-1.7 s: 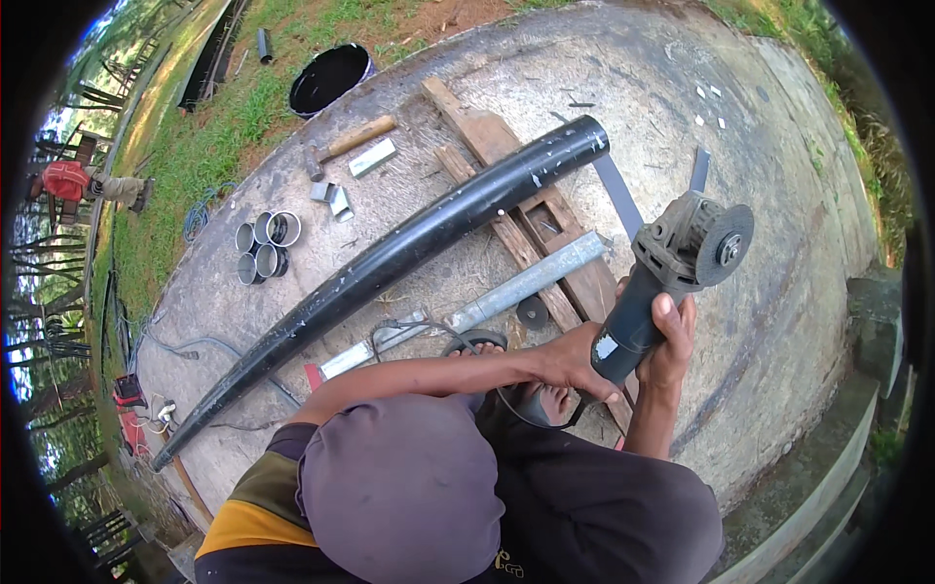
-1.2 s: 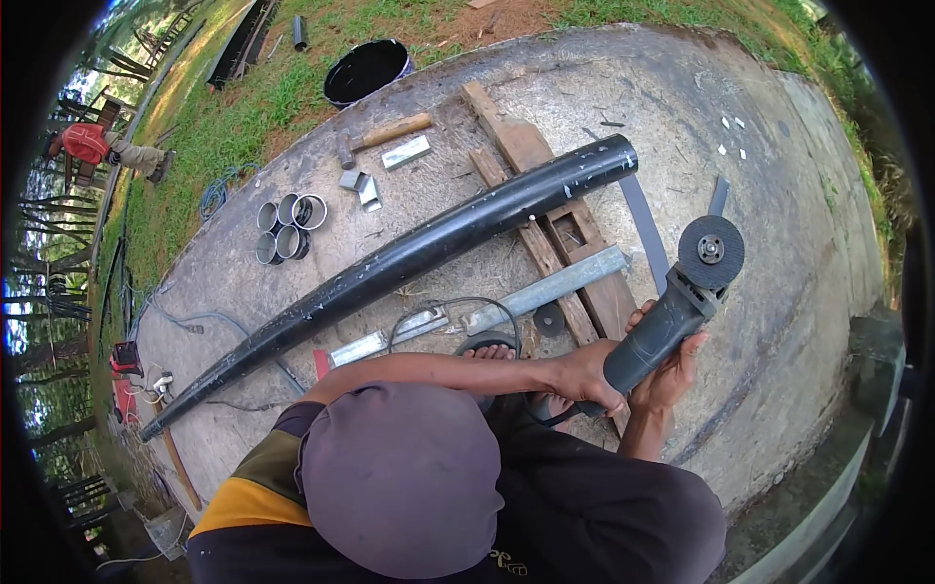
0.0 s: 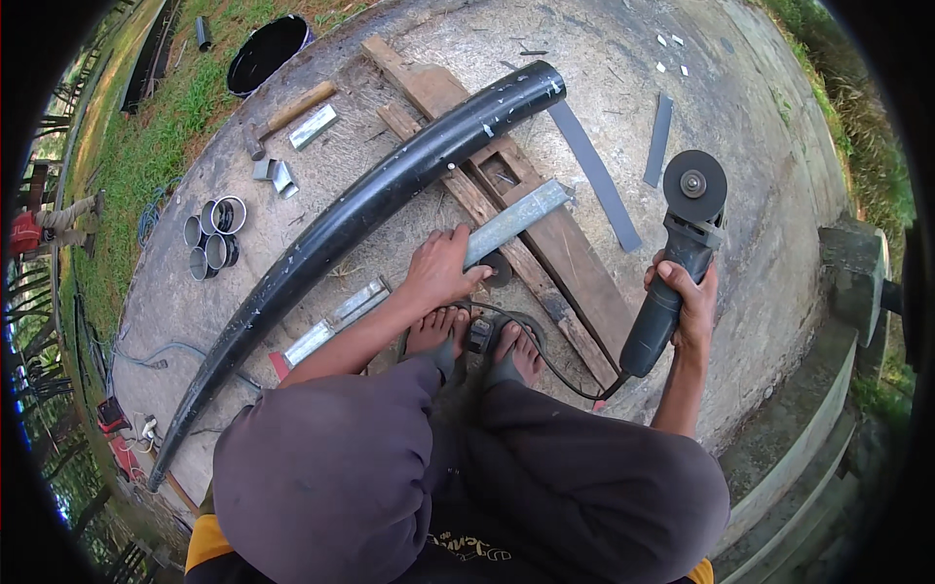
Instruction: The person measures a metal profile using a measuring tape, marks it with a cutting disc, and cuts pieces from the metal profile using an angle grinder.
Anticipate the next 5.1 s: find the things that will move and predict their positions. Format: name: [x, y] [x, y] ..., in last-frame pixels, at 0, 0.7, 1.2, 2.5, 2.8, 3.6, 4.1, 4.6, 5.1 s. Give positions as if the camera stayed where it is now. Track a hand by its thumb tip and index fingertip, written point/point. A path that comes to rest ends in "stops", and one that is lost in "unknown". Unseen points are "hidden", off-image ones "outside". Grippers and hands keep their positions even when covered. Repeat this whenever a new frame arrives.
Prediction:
angle grinder: [676, 270] [656, 233] [650, 238] [644, 238] [644, 235] [642, 230] [640, 229] [638, 225] [635, 222]
long galvanized metal profile: [489, 237] [511, 214] [517, 215] [510, 218] [511, 217] [506, 219] stops
left hand: [485, 270]/[461, 238] [514, 238]/[499, 202] [512, 244]/[501, 196] [509, 241]/[503, 197] [510, 240]/[503, 196] [511, 245]/[500, 198] stops
right hand: [664, 261]/[675, 245] [645, 246]/[655, 185] [642, 252]/[646, 196] [636, 255]/[643, 196] [636, 252]/[643, 195] [631, 246]/[642, 186] [630, 246]/[640, 187] [626, 243]/[637, 185] [625, 239]/[635, 183]

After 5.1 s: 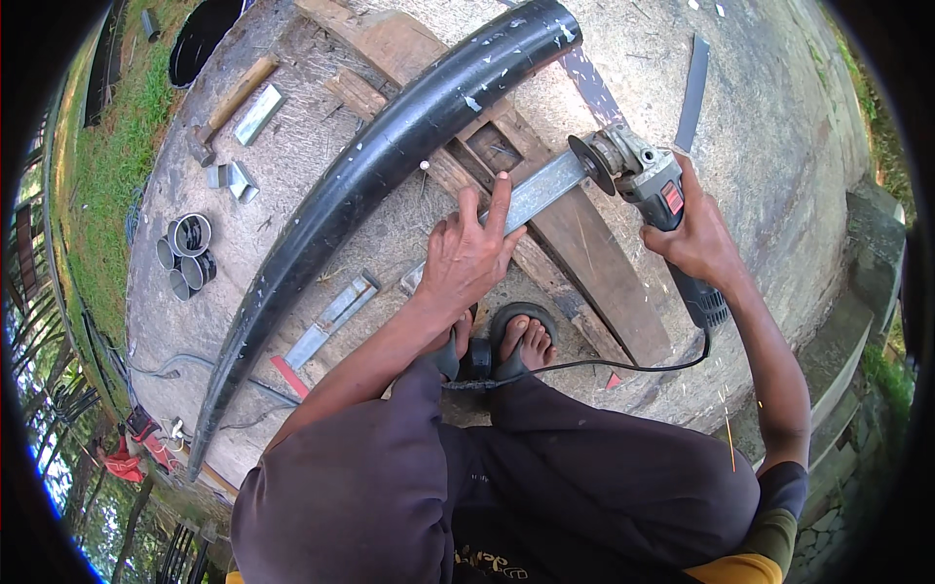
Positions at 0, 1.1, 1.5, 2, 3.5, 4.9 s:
angle grinder: [666, 204] [673, 229] [676, 241] [665, 203] [681, 241] [688, 283]
left hand: [518, 234]/[501, 176] [515, 235]/[499, 176] [512, 231]/[500, 175] [514, 234]/[500, 176] [490, 231]/[498, 196] [507, 237]/[520, 185]
right hand: [653, 227]/[667, 153] [661, 249]/[678, 173] [665, 263]/[680, 188] [654, 228]/[671, 146] [665, 261]/[686, 182] [673, 300]/[702, 226]

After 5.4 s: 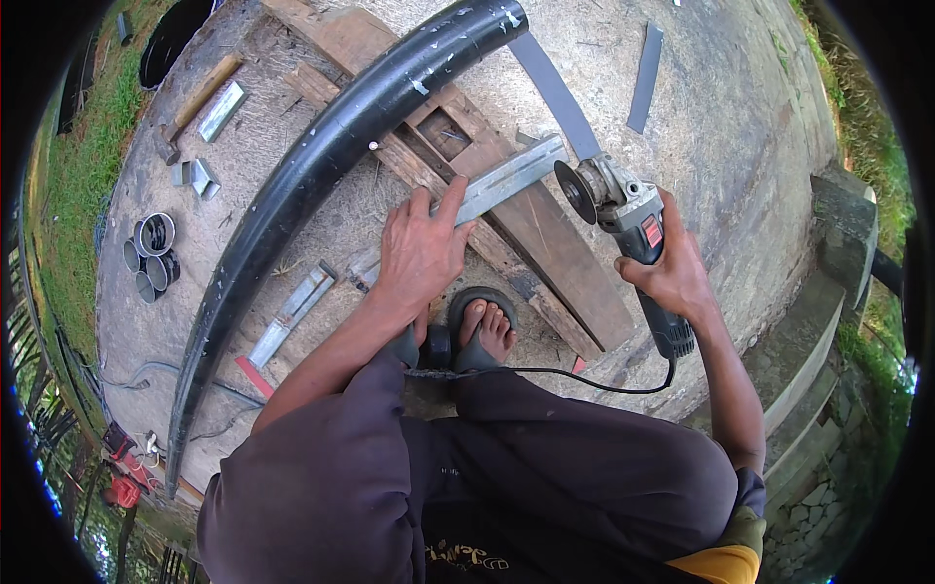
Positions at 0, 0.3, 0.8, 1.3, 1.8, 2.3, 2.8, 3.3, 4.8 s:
angle grinder: [643, 241] [644, 244] [638, 236] [636, 225] stops
long galvanized metal profile: [465, 201] [469, 206] [473, 200] [467, 197] [466, 197] [469, 197] [471, 204] [472, 209] [474, 218]
left hand: [465, 223]/[461, 174] [473, 231]/[470, 179] [472, 227]/[461, 170] [470, 213]/[460, 166] [466, 210]/[460, 164] [469, 214]/[462, 165] [474, 228]/[466, 168] [474, 235]/[466, 174] [476, 247]/[473, 181]
right hand: [625, 262]/[647, 186] [625, 263]/[647, 190] [624, 259]/[645, 188] [625, 250]/[640, 179] [620, 247]/[637, 174] [621, 246]/[642, 173] [622, 248]/[642, 173] [620, 243]/[634, 172] [620, 241]/[634, 166]

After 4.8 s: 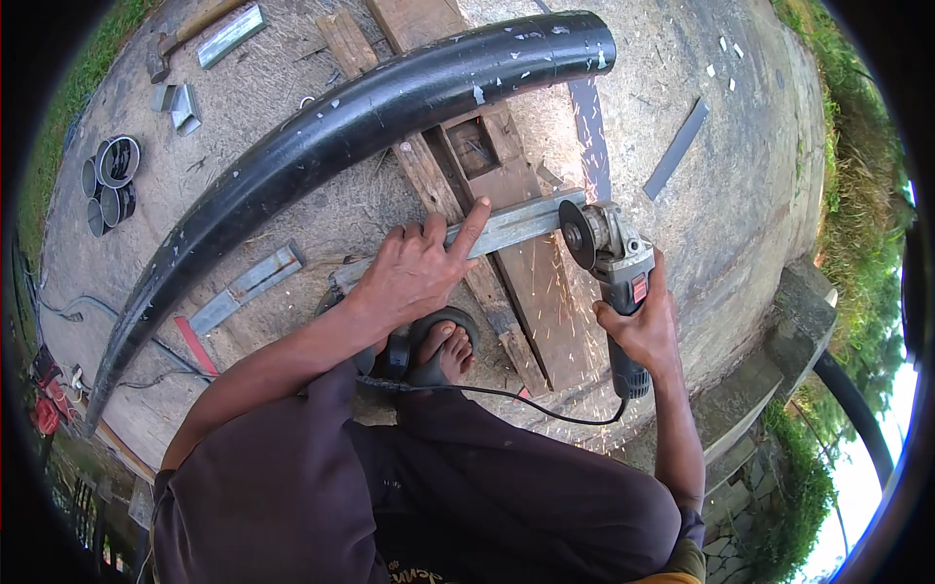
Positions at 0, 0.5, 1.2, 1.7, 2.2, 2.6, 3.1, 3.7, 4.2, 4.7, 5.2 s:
angle grinder: [624, 288] [623, 285] [622, 281] [621, 265] [617, 309] [614, 313] [613, 300] [627, 297] [619, 290] [613, 299] [608, 305]
long galvanized metal profile: [467, 238] [468, 239] [469, 238] [467, 238] [470, 236] [478, 246] [475, 241] [506, 261] [494, 260] [497, 255] [466, 256]
left hand: [460, 267]/[480, 201] [460, 267]/[481, 202] [460, 266]/[481, 200] [458, 267]/[479, 202] [458, 265]/[482, 200] [459, 260]/[477, 196] [453, 256]/[474, 193] [477, 240]/[483, 185] [471, 239]/[482, 187] [469, 243]/[480, 184] [446, 244]/[462, 179]
right hand: [604, 301]/[641, 234] [603, 297]/[639, 232] [600, 294]/[633, 233] [599, 277]/[635, 210] [597, 321]/[635, 256] [597, 322]/[637, 258] [594, 315]/[632, 252] [606, 310]/[652, 253] [596, 309]/[644, 249] [593, 319]/[643, 254] [593, 326]/[635, 267]

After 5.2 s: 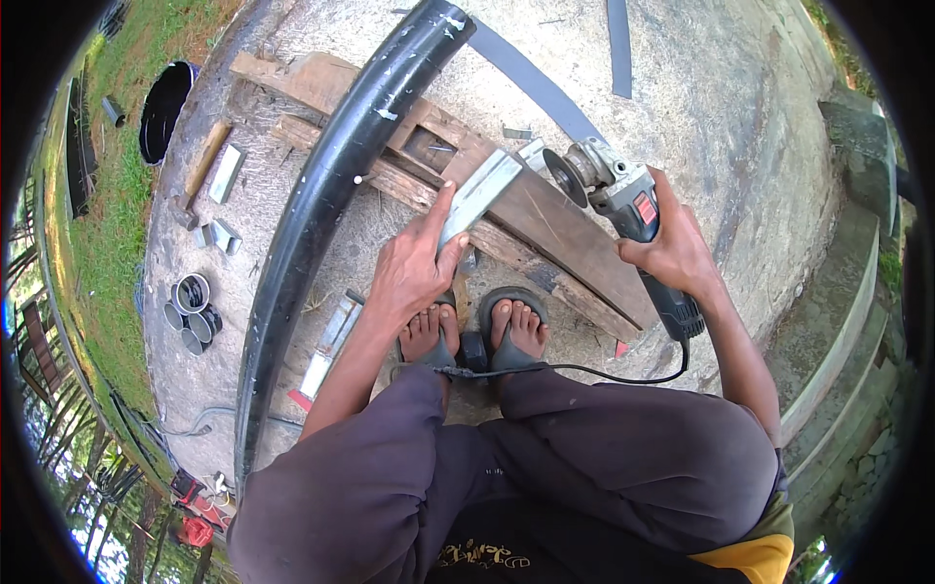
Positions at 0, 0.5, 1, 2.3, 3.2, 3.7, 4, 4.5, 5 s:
angle grinder: [637, 216] [678, 235] [679, 241] [644, 246] [650, 220] [702, 198] [700, 211] [636, 203] [647, 253]
long galvanized metal profile: [446, 231] [433, 299] stops
small square metal profile piece: [533, 155] [540, 121] [548, 79] [502, 159] [524, 199] stops
left hand: [460, 234]/[444, 177] [560, 163]/[561, 123] [532, 72]/[542, 60] [503, 182]/[491, 136] [622, 349]/[608, 276] [490, 275]/[478, 229] [453, 256]/[420, 211] [632, 330]/[618, 256] [609, 368]/[614, 321]
right hand: [629, 242]/[646, 167] [656, 239]/[684, 211] [656, 238]/[718, 199] [620, 253]/[679, 196] [636, 229]/[646, 192] [689, 193]/[695, 189] [693, 194]/[691, 197] [626, 205]/[628, 177] [725, 241]/[630, 202]

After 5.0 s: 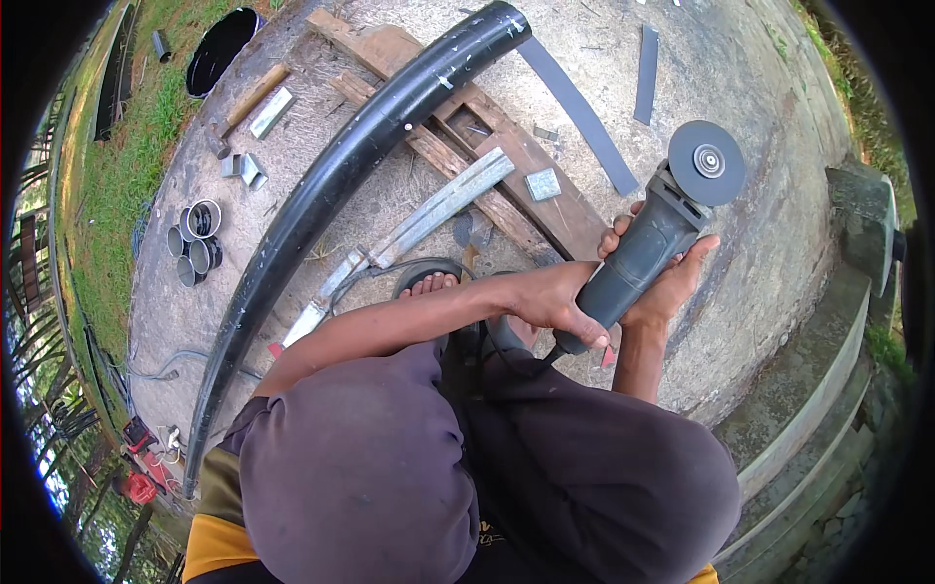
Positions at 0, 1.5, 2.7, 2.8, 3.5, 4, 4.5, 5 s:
angle grinder: [647, 245] [652, 193] [653, 205] [646, 199] [646, 190] [643, 186] [642, 180] [659, 255]
long galvanized metal profile: [441, 206] [496, 181] [492, 197] [491, 196] [499, 201] [498, 200] [498, 202] [491, 198]
left hand: [603, 345]/[610, 311] [497, 203]/[487, 159] [497, 205]/[476, 207] [496, 204]/[474, 211] [497, 224]/[481, 196] [497, 224]/[479, 194] [499, 224]/[482, 194] [494, 212]/[475, 185]
right hand: [718, 243]/[637, 202] [635, 207]/[652, 159] [643, 224]/[658, 171] [639, 219]/[651, 163] [637, 214]/[650, 156] [634, 213]/[652, 154] [636, 207]/[649, 148] [645, 270]/[666, 216]

